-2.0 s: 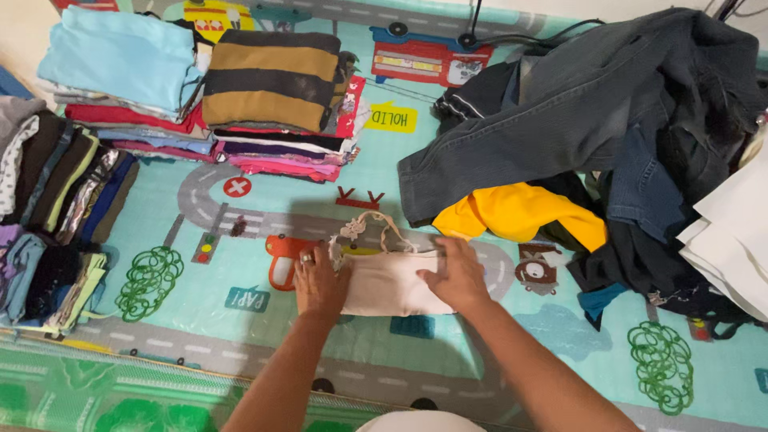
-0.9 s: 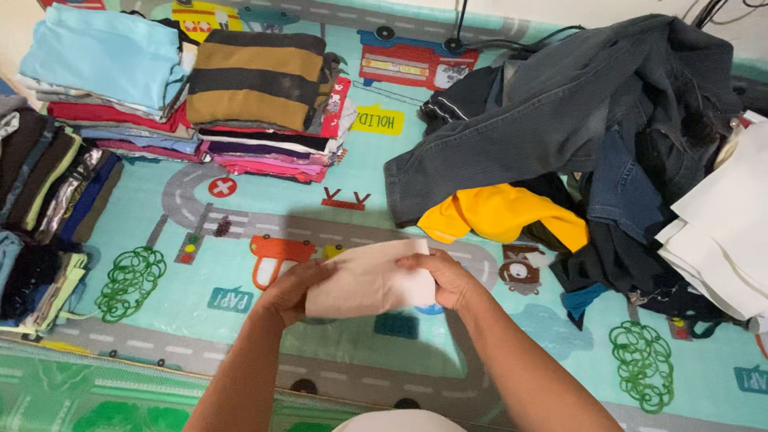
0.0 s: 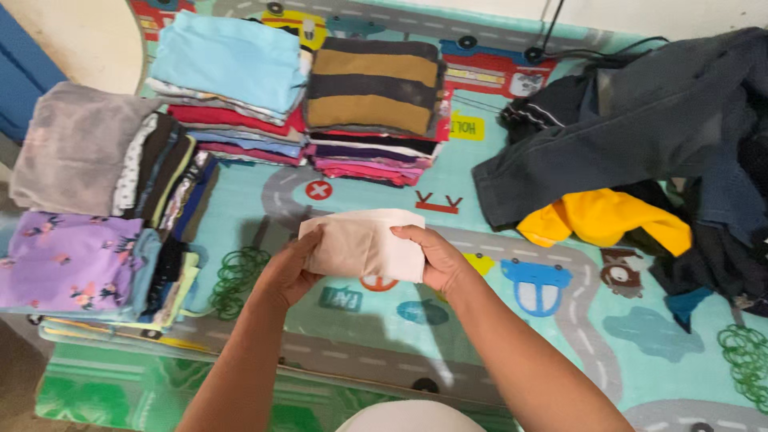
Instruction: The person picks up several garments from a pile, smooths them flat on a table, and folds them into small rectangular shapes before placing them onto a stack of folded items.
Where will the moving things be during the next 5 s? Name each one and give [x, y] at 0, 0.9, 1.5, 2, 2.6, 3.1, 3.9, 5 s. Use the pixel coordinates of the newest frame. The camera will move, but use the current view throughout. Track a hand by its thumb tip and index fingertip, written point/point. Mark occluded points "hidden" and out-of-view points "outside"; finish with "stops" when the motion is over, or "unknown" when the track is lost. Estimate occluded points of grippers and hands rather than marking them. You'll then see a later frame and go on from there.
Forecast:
pale pink strappy top: [362, 246] [122, 237] [85, 254] [63, 259] [56, 269] [56, 269] hidden hidden
left hand: [316, 230]/[330, 232] [71, 208]/[95, 202] [55, 231]/[43, 228] [144, 239]/[92, 222] [154, 227]/[93, 210] [292, 229]/[249, 198] [415, 258]/[390, 217] [454, 286]/[449, 245]
right hand: [397, 231]/[385, 229] [196, 224]/[199, 217] [178, 244]/[188, 200] [161, 287]/[150, 251] [185, 278]/[182, 242] [294, 260]/[296, 224] [469, 274]/[471, 230] [518, 296]/[540, 263]

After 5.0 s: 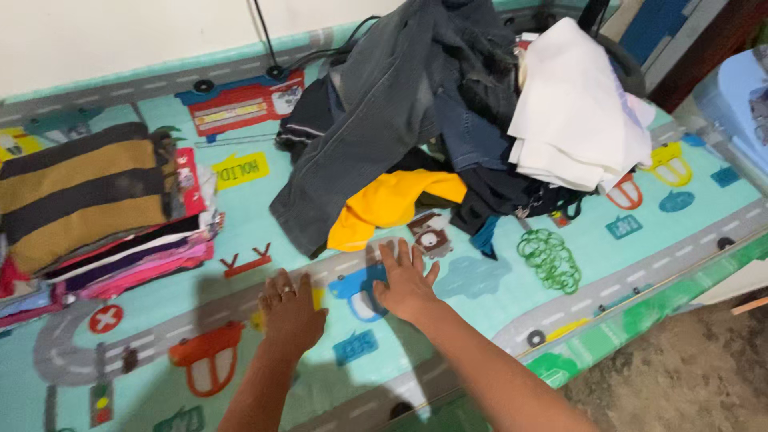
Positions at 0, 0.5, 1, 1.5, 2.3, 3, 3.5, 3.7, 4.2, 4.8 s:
white cloth with lavender patch: [578, 110] [578, 110] [562, 117] [584, 181] [626, 202] stops
mauve garment with black trim: hidden hidden hidden [574, 99] [577, 112] [535, 168] [419, 252] [394, 279] [329, 295] [327, 292]
left hand: [324, 308]/[303, 272] [419, 270]/[402, 235] [463, 232]/[455, 204] [515, 191]/[497, 169] [528, 218]/[527, 205] [472, 218]/[477, 203] [365, 258]/[362, 241] [332, 286]/[315, 234] [175, 326]/[156, 318] [333, 360]/[279, 346]
right hand: [379, 287]/[385, 246] [488, 214]/[496, 188] [549, 190]/[600, 157] [551, 189]/[549, 194] [551, 180]/[552, 156] [531, 185]/[526, 158] [466, 245]/[473, 237] [452, 236]/[452, 235] [418, 228]/[409, 235] [392, 267]/[392, 264]

